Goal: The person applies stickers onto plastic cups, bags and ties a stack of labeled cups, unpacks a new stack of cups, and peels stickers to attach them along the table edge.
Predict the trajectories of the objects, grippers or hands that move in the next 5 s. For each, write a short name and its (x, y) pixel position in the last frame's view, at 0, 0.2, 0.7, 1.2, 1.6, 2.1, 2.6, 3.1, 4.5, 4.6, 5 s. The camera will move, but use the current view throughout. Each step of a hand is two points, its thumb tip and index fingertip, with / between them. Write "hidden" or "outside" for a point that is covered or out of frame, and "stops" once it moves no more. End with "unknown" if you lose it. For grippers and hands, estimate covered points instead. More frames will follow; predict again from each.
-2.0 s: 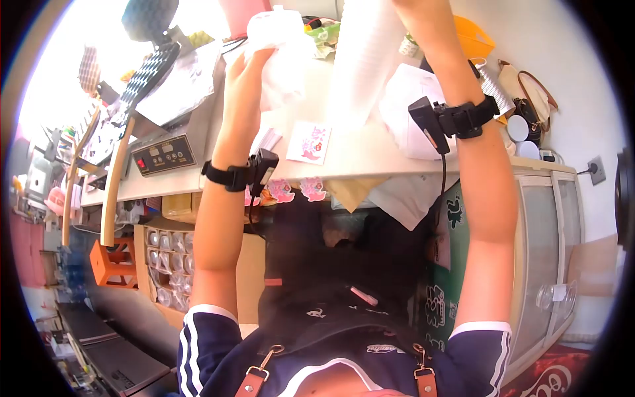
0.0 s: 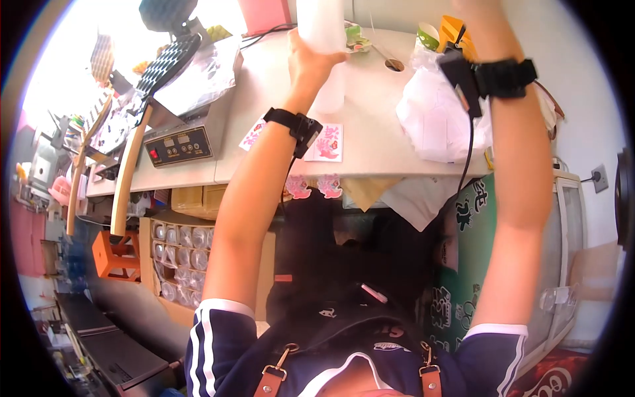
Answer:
tall stack of clear plastic cups: hidden (321, 45) (322, 60) (322, 60) (322, 60) (322, 60) hidden hidden hidden hidden hidden
shorter stack of clear plastic cups: hidden (384, 36) (374, 74) (374, 74) (374, 74) (374, 74) hidden hidden hidden hidden hidden
thin stack of pink sticker sheets: (325, 142) (325, 142) (325, 142) (334, 128) (349, 149) (374, 179) (359, 248) (351, 251) (343, 247) stops
pink cartoon sticker: (328, 142) (328, 142) (328, 142) hidden hidden hidden (369, 250) (368, 253) (360, 248) stops

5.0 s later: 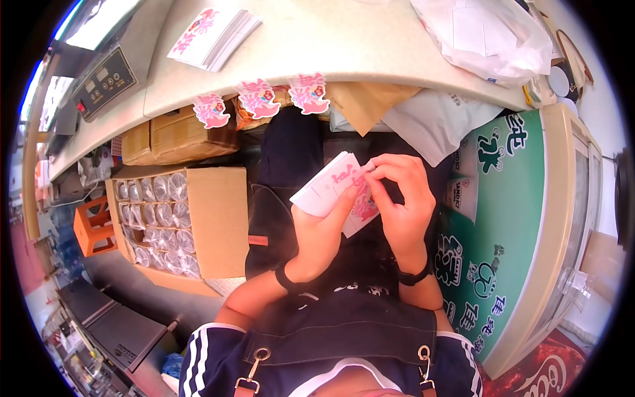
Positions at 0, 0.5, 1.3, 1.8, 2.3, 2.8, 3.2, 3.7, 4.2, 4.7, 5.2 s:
thin stack of pink sticker sheets: (332, 191) (332, 189) (331, 188) (331, 188) (327, 180) (311, 164) (260, 159) (288, 152) (324, 168) (328, 177) (332, 181)
pink cartoon sticker: (361, 197) (361, 196) (360, 196) (361, 197) (362, 196) (340, 195) (355, 120) (356, 93) stops
pink cartoon sticker: hidden hidden hidden hidden hidden hidden hidden hidden (346, 174) (368, 182) (369, 187)
white sticker backing sheet: hidden hidden hidden hidden (357, 208) (335, 205) (295, 183) (342, 190) (474, 15) stops
left hand: (353, 191)/(348, 173) (354, 190)/(348, 172) (352, 189)/(347, 172) (351, 188)/(348, 172) (341, 176)/(347, 165) (326, 173)/(328, 161) (275, 159)/(277, 148) (306, 156)/(307, 139) (327, 161)/(332, 143) (358, 182)/(350, 157) (361, 185)/(350, 160)
right hand: (369, 177)/(377, 168) (369, 178)/(376, 170) (369, 177)/(374, 167) (368, 177)/(373, 169) (372, 181)/(374, 172) (356, 198)/(355, 194) (381, 110)/(389, 109) (356, 177)/(357, 158) (446, 90)/(461, 70) (379, 160)/(384, 148) (379, 165)/(387, 158)

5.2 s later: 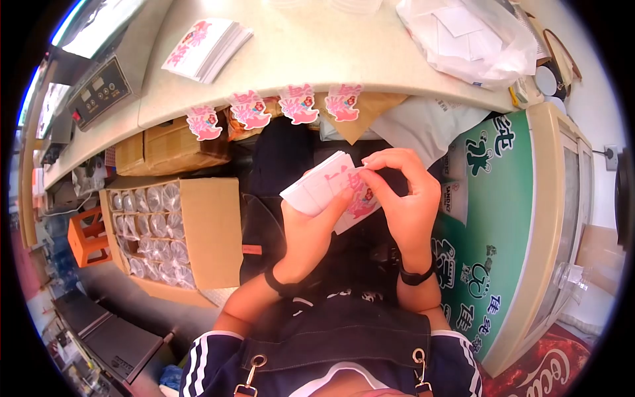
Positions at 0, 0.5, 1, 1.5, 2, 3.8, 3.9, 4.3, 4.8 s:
thin stack of pink sticker sheets: (322, 189) (325, 177) (280, 165) (307, 160) (326, 176) (330, 182) stops
pink cartoon sticker: (358, 194) (345, 204) (383, 126) (384, 105) stops
pink cartoon sticker: hidden hidden hidden hidden (343, 182) (363, 186) stops
white sticker backing sheet: hidden (349, 218) (317, 187) (360, 187) (462, 21) (462, 21) (462, 21) hidden hidden
left hand: (350, 192)/(339, 167) (340, 180)/(346, 170) (296, 164)/(300, 156) (320, 158)/(325, 147) (327, 169)/(336, 151) (355, 187)/(346, 163) (354, 187)/(345, 162) (354, 189)/(345, 165) (353, 190)/(341, 161)
right hand: (368, 172)/(375, 165) (355, 197)/(353, 185) (407, 121)/(419, 123) (375, 169)/(368, 136) (446, 80)/(461, 58) (374, 173)/(381, 162) stops

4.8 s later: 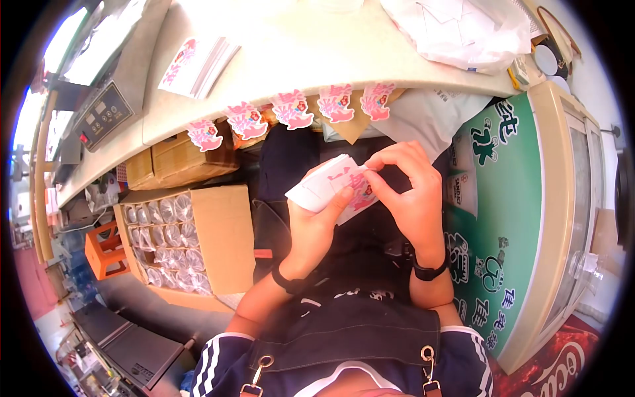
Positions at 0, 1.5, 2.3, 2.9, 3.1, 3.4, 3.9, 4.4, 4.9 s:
thin stack of pink sticker sheets: (325, 187) (330, 184) (339, 178) (309, 168) (305, 170) (311, 169) (327, 180) (340, 182) (333, 180)
pink cartoon sticker: (358, 187) (375, 197) (372, 206) (419, 152) (417, 112) (415, 101) stops
pink cartoon sticker: hidden hidden hidden hidden hidden hidden (336, 183) (353, 191) (370, 190)
white sticker backing sheet: hidden (374, 210) (368, 220) (344, 186) (348, 192) (359, 198) (453, 46) hidden hidden
left hand: (350, 190)/(337, 162) (362, 200)/(348, 155) (353, 182)/(358, 168) (326, 171)/(332, 162) (322, 170)/(327, 161) (329, 173)/(333, 161) (319, 165)/(334, 153) (339, 172)/(348, 155) (355, 184)/(349, 165)
right hand: (372, 174)/(376, 165) (377, 191)/(379, 174) (372, 192)/(373, 179) (435, 142)/(440, 144) (432, 100)/(438, 98) (428, 84)/(448, 76) (463, 71)/(469, 54) (407, 106)/(413, 77) (376, 170)/(379, 154)

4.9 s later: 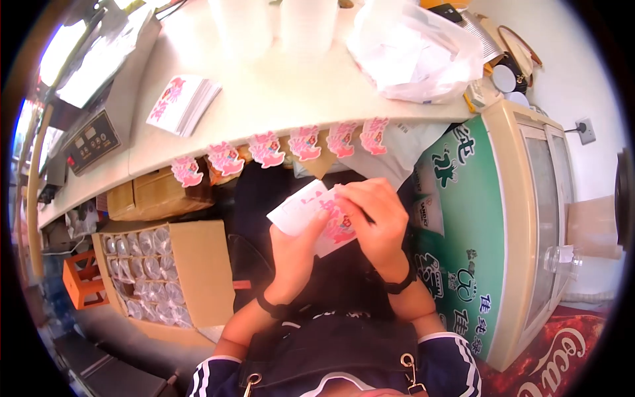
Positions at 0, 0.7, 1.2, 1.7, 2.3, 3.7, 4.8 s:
thin stack of pink sticker sheets: (305, 211) (308, 216) (313, 211) (310, 211) (307, 205) (289, 200) (300, 199)
pink cartoon sticker: (337, 218) (345, 224) (351, 226) (348, 226) (340, 225) (417, 145) (414, 125)
white sticker backing sheet: hidden hidden hidden hidden (334, 245) (327, 229) (342, 231)
left hand: (324, 214)/(318, 197) (328, 217)/(318, 200) (333, 216)/(325, 202) (328, 215)/(320, 198) (319, 213)/(320, 200) (306, 205)/(306, 193) (321, 205)/(318, 191)
right hand: (341, 200)/(343, 186) (350, 207)/(358, 200) (355, 208)/(359, 197) (353, 211)/(354, 198) (345, 230)/(342, 219) (428, 140)/(440, 141) (407, 135)/(433, 114)

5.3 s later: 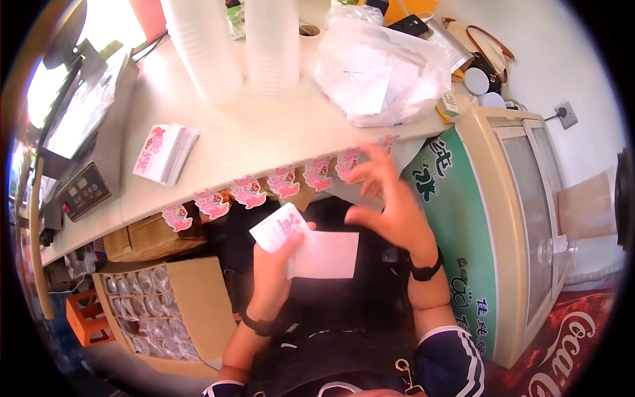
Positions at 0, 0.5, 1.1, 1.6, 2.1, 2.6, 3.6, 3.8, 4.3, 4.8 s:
thin stack of pink sticker sheets: (280, 231) (287, 241) (290, 241) (304, 250) (310, 251) (309, 249) (302, 238) (281, 232) (289, 236) (298, 245)
pink cartoon sticker: hidden (302, 243) (303, 243) (333, 249) (340, 250) (339, 250) (350, 265) (417, 199) (412, 153) (412, 153)
white sticker backing sheet: (327, 255) (369, 92) (383, 70) (383, 70) (383, 70) (383, 70) (383, 70) (383, 70) (383, 70) hidden
white sticker backing sheet: hidden hidden hidden hidden hidden hidden (325, 267) (315, 256) (326, 265) (395, 82)
left hand: (300, 233)/(298, 220) (292, 235)/(295, 216) (290, 236)/(296, 219) (328, 252)/(314, 228) (333, 252)/(320, 230) (331, 251)/(317, 228) (314, 243)/(315, 236) (295, 235)/(295, 227) (305, 240)/(304, 230) (296, 237)/(305, 219)
right hand: (354, 208)/(362, 158) (362, 91)/(363, 79) (347, 145)/(347, 132) (344, 236)/(347, 228) (346, 238)/(350, 228) (345, 237)/(349, 229) (368, 265)/(377, 258) (428, 188)/(436, 187) (428, 142)/(436, 145) (405, 98)/(405, 86)

